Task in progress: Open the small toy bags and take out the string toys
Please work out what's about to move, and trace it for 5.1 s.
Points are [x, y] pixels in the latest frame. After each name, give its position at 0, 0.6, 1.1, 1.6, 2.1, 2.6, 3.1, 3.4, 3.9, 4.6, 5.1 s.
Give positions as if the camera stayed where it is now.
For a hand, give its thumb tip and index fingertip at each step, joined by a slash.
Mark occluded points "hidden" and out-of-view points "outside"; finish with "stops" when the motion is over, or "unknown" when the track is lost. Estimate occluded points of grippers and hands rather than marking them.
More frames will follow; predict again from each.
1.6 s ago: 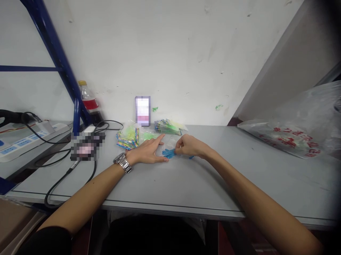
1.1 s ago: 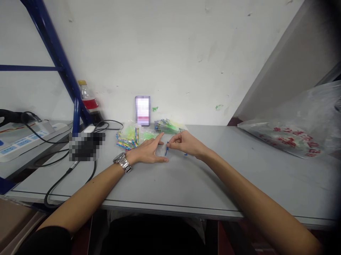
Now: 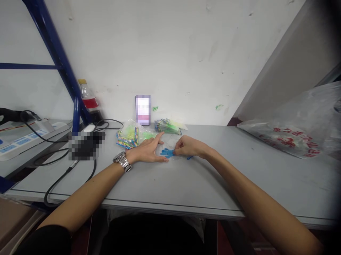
blue sticky-hand string toy with clear film: [168, 153] [169, 152] [169, 152] [169, 152] [169, 152] [169, 152] [169, 151] [168, 149] [168, 137] [166, 137] [164, 137]
left hand: [169, 162]/[165, 132] [169, 163]/[165, 133] [168, 162]/[166, 135] [169, 162]/[165, 132] [169, 162]/[164, 132] [168, 162]/[165, 133] [168, 162]/[166, 133] [168, 159]/[165, 130] [159, 132]/[158, 132] [159, 133]/[158, 134] [156, 133]/[156, 132]
right hand: [175, 154]/[179, 156] [185, 155]/[188, 155] [195, 139]/[190, 140] [179, 139]/[171, 139] [179, 146]/[167, 149] [178, 145]/[169, 147] [178, 149]/[179, 151] [175, 145]/[175, 144] [174, 133]/[179, 131] [173, 136]/[176, 132] [174, 137]/[176, 137]

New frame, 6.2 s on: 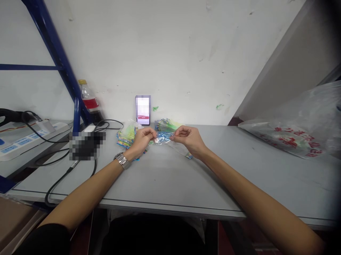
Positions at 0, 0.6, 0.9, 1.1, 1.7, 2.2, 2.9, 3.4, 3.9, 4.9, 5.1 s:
blue sticky-hand string toy with clear film: [164, 137] [164, 140] [165, 143] [165, 143] [165, 140] [166, 137] [177, 131] [174, 132] stops
clear toy bag with colorful header: [183, 152] [183, 152] [183, 152] [183, 152] [183, 152] [183, 152] [183, 152] [180, 155] [179, 158] [170, 153] [171, 151]
left hand: [154, 137]/[155, 138] [163, 134]/[163, 136] [166, 138]/[163, 140] [166, 139]/[164, 142] [166, 138]/[160, 139] [166, 137]/[160, 140] [167, 148]/[168, 150] [176, 159]/[173, 161] [176, 161]/[172, 165] [157, 152]/[163, 158] [165, 154]/[168, 154]
right hand: [169, 139]/[177, 137] [166, 143]/[175, 139] [167, 141]/[172, 135] [166, 139]/[168, 140] [167, 136]/[169, 139] [167, 137]/[170, 139] [177, 133]/[182, 134] [173, 131]/[178, 134] [171, 129]/[176, 134] [175, 130]/[178, 133] [172, 131]/[176, 134]

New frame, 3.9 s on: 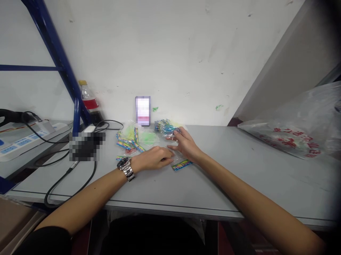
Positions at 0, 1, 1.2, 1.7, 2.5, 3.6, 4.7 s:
blue sticky-hand string toy with clear film: [170, 131] [173, 131] [171, 131] [170, 131] [169, 132] [174, 125] [172, 140]
clear toy bag with colorful header: [178, 159] [170, 154] [171, 152] [170, 151] [169, 145] [168, 144] [162, 142]
left hand: [175, 161]/[172, 165] [157, 153]/[162, 159] [165, 154]/[168, 155] [170, 156]/[170, 152] [172, 154]/[168, 150] [170, 157]/[171, 133] [161, 147]/[159, 126]
right hand: [171, 130]/[176, 135] [175, 130]/[178, 133] [172, 131]/[175, 135] [171, 131]/[174, 134] [171, 130]/[176, 135] [177, 125]/[179, 131] [176, 134]/[178, 136]

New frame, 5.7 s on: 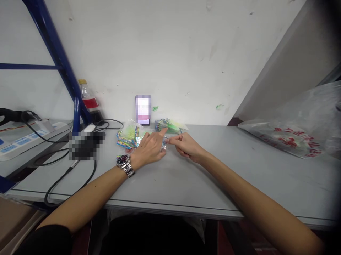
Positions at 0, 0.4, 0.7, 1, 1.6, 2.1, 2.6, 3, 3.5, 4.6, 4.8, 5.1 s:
blue sticky-hand string toy with clear film: [164, 142] [162, 141] [161, 140] [159, 139] [162, 150] [166, 146] [164, 143] [164, 145] [163, 148] [163, 142] [165, 142] [166, 137]
clear toy bag with colorful header: [163, 145] [164, 146] [162, 143] [162, 142] [162, 156] [167, 151] [167, 151] [165, 151] [163, 152] [164, 147] [165, 146] [165, 141]
left hand: [163, 148]/[167, 131] [162, 147]/[166, 130] [162, 146]/[162, 125] [167, 148]/[158, 123] [163, 136]/[163, 137] [162, 132]/[161, 133] [157, 133]/[158, 132] [156, 134]/[158, 134] [164, 135]/[157, 137] [157, 134]/[155, 133] [158, 133]/[154, 131] [162, 135]/[155, 133]
right hand: [165, 141]/[173, 149] [163, 144]/[166, 152] [165, 137]/[165, 146] [166, 136]/[166, 143] [170, 137]/[169, 140] [172, 135]/[173, 129] [174, 136]/[176, 133] [176, 136]/[175, 137] [167, 137]/[175, 140] [171, 135]/[181, 134] [171, 133]/[181, 134] [173, 131]/[183, 133]

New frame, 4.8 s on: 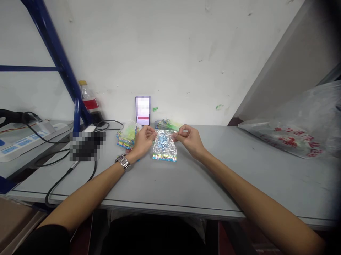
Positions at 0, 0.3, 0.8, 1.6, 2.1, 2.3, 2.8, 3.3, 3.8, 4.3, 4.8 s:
blue sticky-hand string toy with clear film: [164, 142] [164, 137] [134, 129] [130, 130] stops
clear toy bag with colorful header: [165, 146] [164, 142] [133, 134] [128, 136] stops
clear toy bag with colorful header: hidden hidden hidden hidden [174, 126] [183, 122] [171, 125] [171, 127] [175, 140] [174, 141] [171, 141]
yellow string toy with clear film: hidden hidden hidden hidden hidden [183, 123] [170, 127] [169, 129] [176, 141] [174, 141] [173, 142]
left hand: [158, 133]/[154, 132] [161, 136]/[155, 134] [132, 127]/[131, 124] [158, 145]/[154, 148] [154, 141]/[150, 143] [155, 141]/[152, 143] [161, 139]/[160, 135] [160, 137]/[159, 140] [162, 142]/[159, 146] [161, 139]/[157, 143] [154, 132]/[152, 140]
right hand: [170, 134]/[181, 134] [172, 132]/[183, 133] [181, 133]/[179, 127] [180, 133]/[177, 132] [184, 132]/[180, 134] [190, 129]/[184, 127] [177, 130]/[179, 129] [174, 132]/[176, 130] [179, 127]/[179, 129] [173, 137]/[178, 129] [172, 137]/[175, 130]

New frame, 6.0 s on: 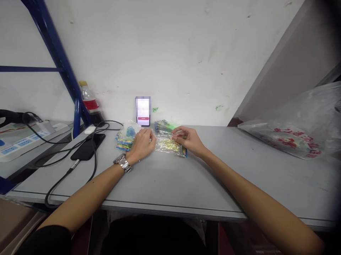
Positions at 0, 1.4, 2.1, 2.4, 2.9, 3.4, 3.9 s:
clear toy bag with colorful header: [171, 145] [173, 143] [187, 144] [189, 143] [199, 146] stops
yellow string toy with clear film: [171, 145] [168, 143] [161, 137] [163, 138] [164, 139] [164, 142] [164, 142]
left hand: [152, 136]/[152, 140] [161, 137]/[156, 140] [158, 135]/[156, 139] [159, 136]/[158, 141] [163, 139]/[162, 143] [165, 141]/[165, 142] [162, 140]/[160, 143]
right hand: [171, 139]/[172, 135] [171, 137]/[174, 136] [193, 142]/[189, 143] [194, 136]/[190, 133] [166, 134]/[167, 142] [163, 141]/[163, 140] [168, 145]/[163, 140]

